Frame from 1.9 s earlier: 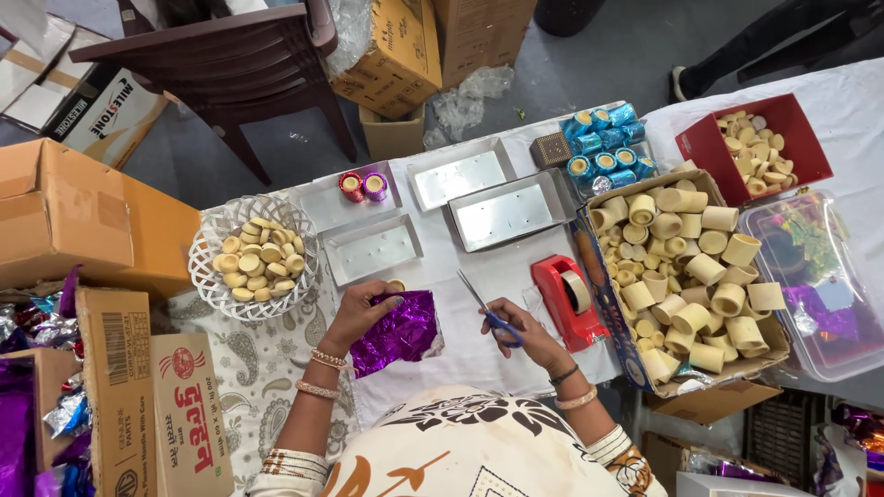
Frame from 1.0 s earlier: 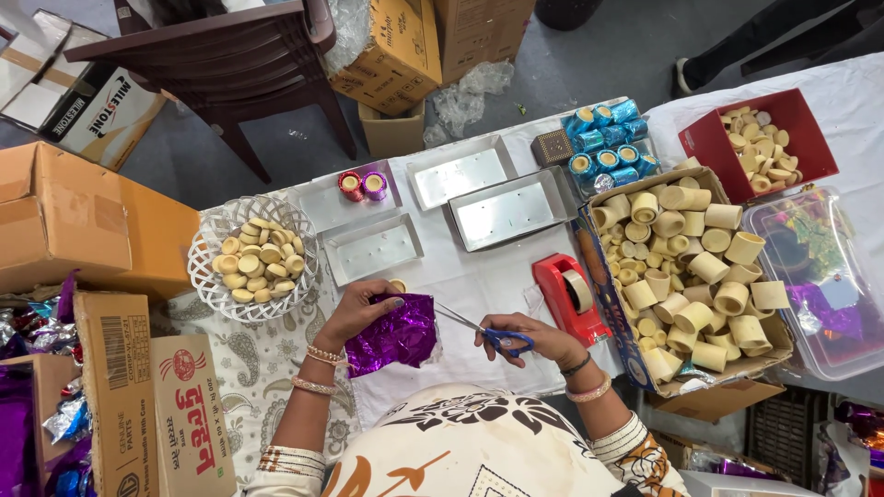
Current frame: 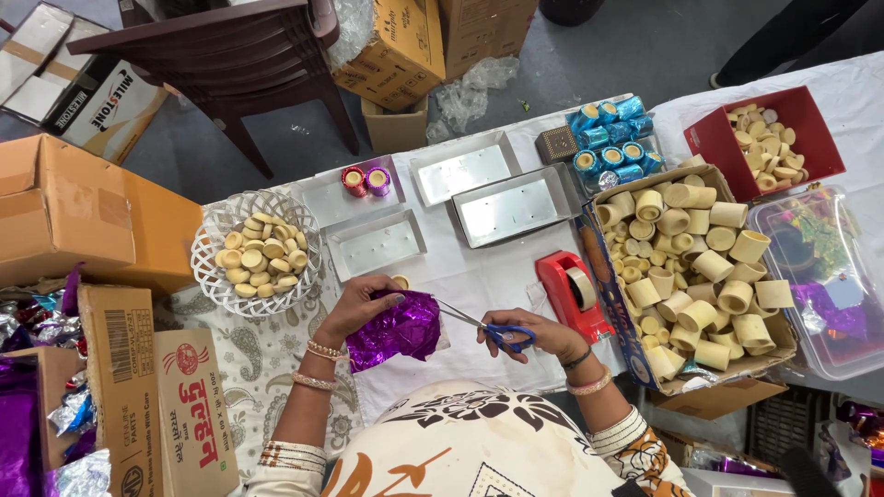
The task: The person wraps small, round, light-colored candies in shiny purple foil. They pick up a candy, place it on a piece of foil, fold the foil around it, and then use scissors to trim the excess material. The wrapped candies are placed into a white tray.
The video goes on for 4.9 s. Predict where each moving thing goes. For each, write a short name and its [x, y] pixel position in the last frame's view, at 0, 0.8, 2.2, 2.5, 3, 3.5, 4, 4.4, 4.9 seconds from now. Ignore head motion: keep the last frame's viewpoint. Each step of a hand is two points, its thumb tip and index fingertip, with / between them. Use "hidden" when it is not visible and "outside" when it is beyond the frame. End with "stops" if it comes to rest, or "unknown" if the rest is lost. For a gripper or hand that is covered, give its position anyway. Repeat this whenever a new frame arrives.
blue-handled scissors: [485, 327] [482, 324] [481, 324] [478, 322] [476, 324] [473, 326] [470, 323] [476, 322] [462, 314]
purple foil sheet: [396, 330] [399, 334] [404, 334] [406, 335] [409, 343] [416, 339] [419, 346] [416, 328] [417, 336]
left hand: [401, 300]/[401, 297] [406, 305]/[407, 301] [414, 312]/[417, 302] [417, 312]/[420, 302] [424, 318]/[428, 310] [426, 319]/[427, 309] [435, 321]/[433, 312] [419, 320]/[417, 300] [423, 312]/[419, 303]
right hand: [504, 339]/[482, 341] [498, 335]/[476, 337] [494, 340]/[474, 337] [495, 339]/[473, 337] [494, 339]/[472, 338] [489, 343]/[470, 345] [485, 340]/[471, 342] [491, 340]/[475, 338] [481, 333]/[463, 331]

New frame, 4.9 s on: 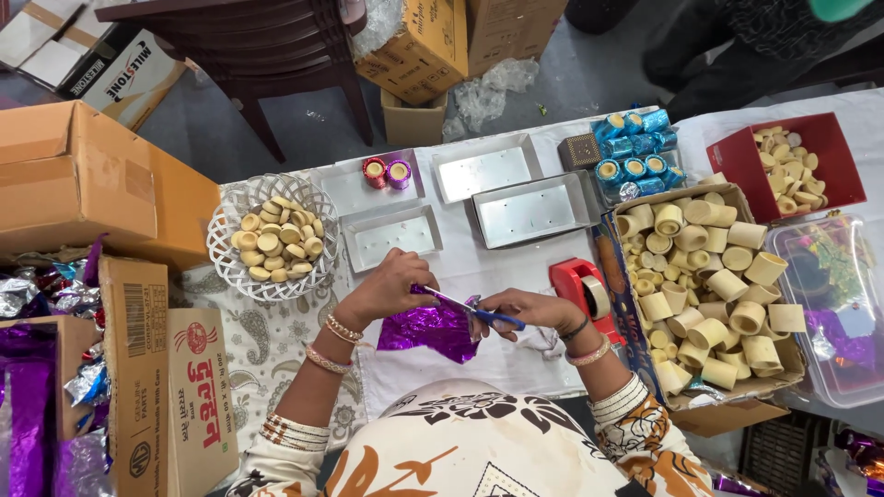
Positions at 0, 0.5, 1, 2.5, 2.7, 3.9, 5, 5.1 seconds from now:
blue-handled scissors: [477, 311] [474, 308] [466, 305] [525, 309] stops
purple foil sheet: [427, 329] [425, 317] [427, 313] [417, 310] [414, 319] [335, 358] [363, 349] [371, 340]
silver-backed purple foil offcut: hidden hidden hidden [445, 299] [433, 299] [302, 305] [286, 307] [286, 307]
left hand: [436, 305]/[433, 296] [425, 297]/[428, 259] [433, 299]/[432, 253] [394, 293]/[393, 287] [393, 299]/[390, 294] [327, 322]/[318, 296] [329, 317]/[320, 311] [343, 312]/[334, 308]
right hand: [495, 331]/[475, 328] [492, 329]/[475, 328] [483, 327]/[470, 329] [477, 302]/[477, 285] [427, 300]/[416, 291] [312, 281]/[302, 274] [338, 340]/[328, 301] [356, 346]/[347, 312]

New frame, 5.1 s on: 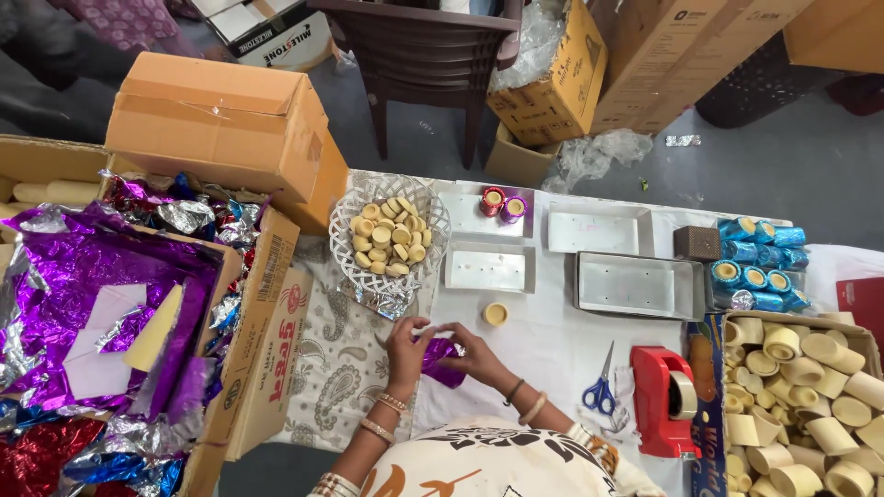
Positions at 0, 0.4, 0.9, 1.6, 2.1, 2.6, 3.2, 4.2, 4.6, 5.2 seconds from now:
purple foil sheet: [442, 362] [479, 348] [489, 341] [496, 334] [493, 361] [494, 374] [511, 351] [505, 352] [512, 330] [512, 330]
small cream cylindrical cup: [495, 315] [495, 315] [495, 315] [495, 315] [495, 315] [495, 315] [495, 315] [509, 308] [551, 338] [510, 336]
left hand: [432, 329]/[425, 322] [453, 341]/[454, 343] [455, 333]/[447, 326] [476, 358]/[474, 315] [463, 384]/[459, 340] [477, 365]/[477, 365] [470, 356]/[474, 345] [488, 374]/[511, 354] [504, 373]/[501, 327] [496, 378]/[494, 335]
right hand: [439, 365]/[438, 330] [504, 344]/[500, 344] [524, 331]/[516, 328] [532, 325]/[532, 320] [526, 366]/[532, 352] [527, 373]/[523, 360] [526, 325]/[532, 324] [505, 315]/[515, 293] [551, 330]/[555, 320] [503, 351]/[512, 326]

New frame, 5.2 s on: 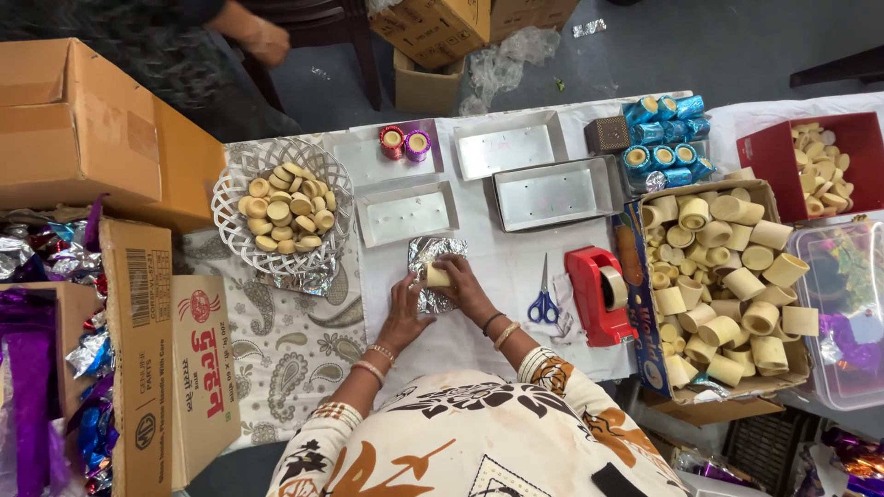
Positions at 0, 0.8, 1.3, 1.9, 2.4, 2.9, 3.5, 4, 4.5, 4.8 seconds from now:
left hand: [434, 319]/[421, 279] [413, 313]/[425, 299] [421, 289]/[417, 284] [417, 275]/[412, 275] [403, 276]/[400, 272] [427, 301]/[437, 282] [428, 288]/[437, 284] [429, 277]/[435, 265] stops
right hand: [432, 291]/[436, 264] [444, 317]/[436, 277] [446, 290]/[443, 279] [441, 282]/[442, 266] [444, 277]/[442, 267] [446, 279]/[447, 266] [458, 280]/[462, 270] [471, 276]/[473, 270] [570, 336]/[576, 331] [637, 344]/[638, 338]

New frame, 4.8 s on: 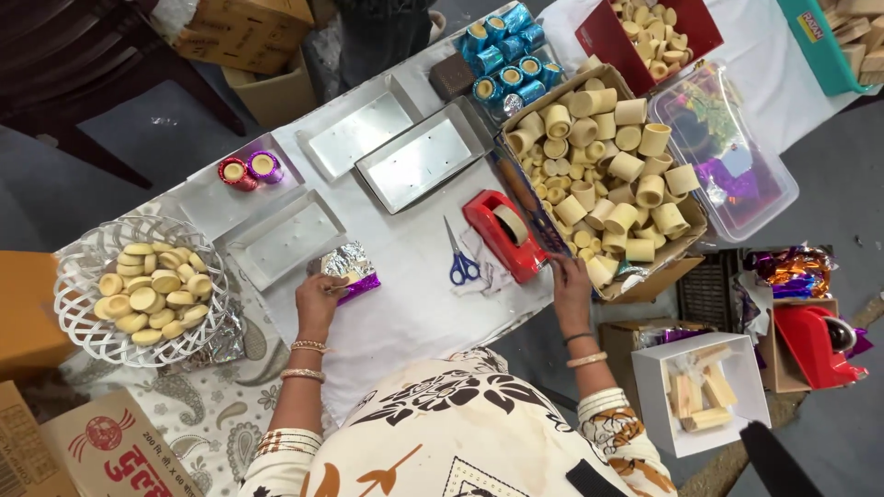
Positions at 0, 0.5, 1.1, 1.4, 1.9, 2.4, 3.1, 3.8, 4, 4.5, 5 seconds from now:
strip of clear tape: hidden [536, 249] [547, 257] [550, 264] [543, 270] [492, 288] [348, 279] [346, 278] [347, 276] hidden hidden
left hand: [345, 288]/[344, 279] [345, 287]/[344, 278] [348, 288]/[347, 277] [347, 289]/[346, 278] [346, 290]/[345, 279] [347, 289]/[346, 278] [346, 287]/[337, 272] [347, 289]/[337, 276] [345, 291]/[341, 279] [347, 291]/[344, 288] [324, 274]/[331, 260]
right hand: [553, 263]/[553, 256] [541, 253]/[546, 252] [549, 257]/[551, 256] [554, 262]/[559, 258] [549, 269]/[549, 267] [487, 303]/[486, 300] [352, 281]/[352, 276] [351, 281]/[351, 274] [353, 276]/[357, 262] [363, 268]/[356, 261] [359, 299]/[347, 289]

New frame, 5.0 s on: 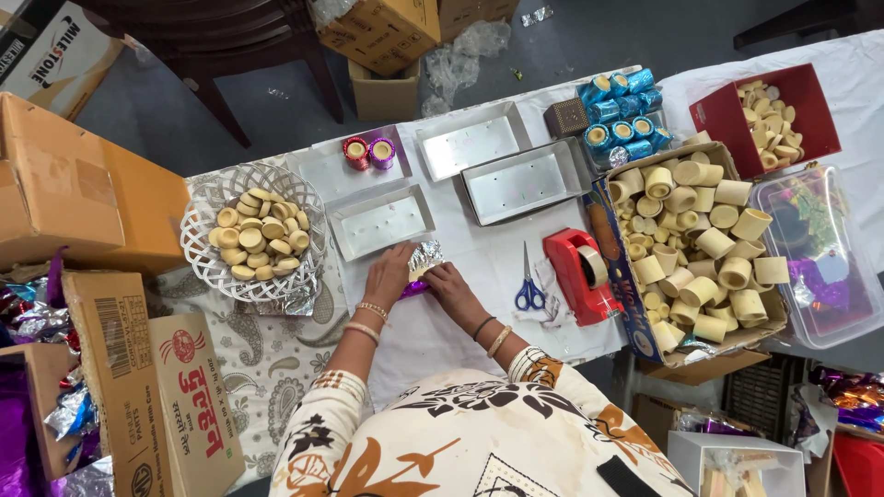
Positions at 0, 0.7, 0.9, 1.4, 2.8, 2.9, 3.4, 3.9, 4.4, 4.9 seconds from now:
purple foil sheet: [421, 266] [417, 282] [419, 284] [424, 281] [424, 279] [425, 280] [424, 279] stops
left hand: [403, 260]/[413, 249] [412, 273]/[412, 275] [413, 276]/[414, 275] [414, 280]/[416, 275] [407, 282]/[414, 276] [406, 283]/[414, 276] [410, 281]/[414, 278] [403, 298]/[411, 284] [415, 295]/[421, 277] [411, 298]/[418, 281]

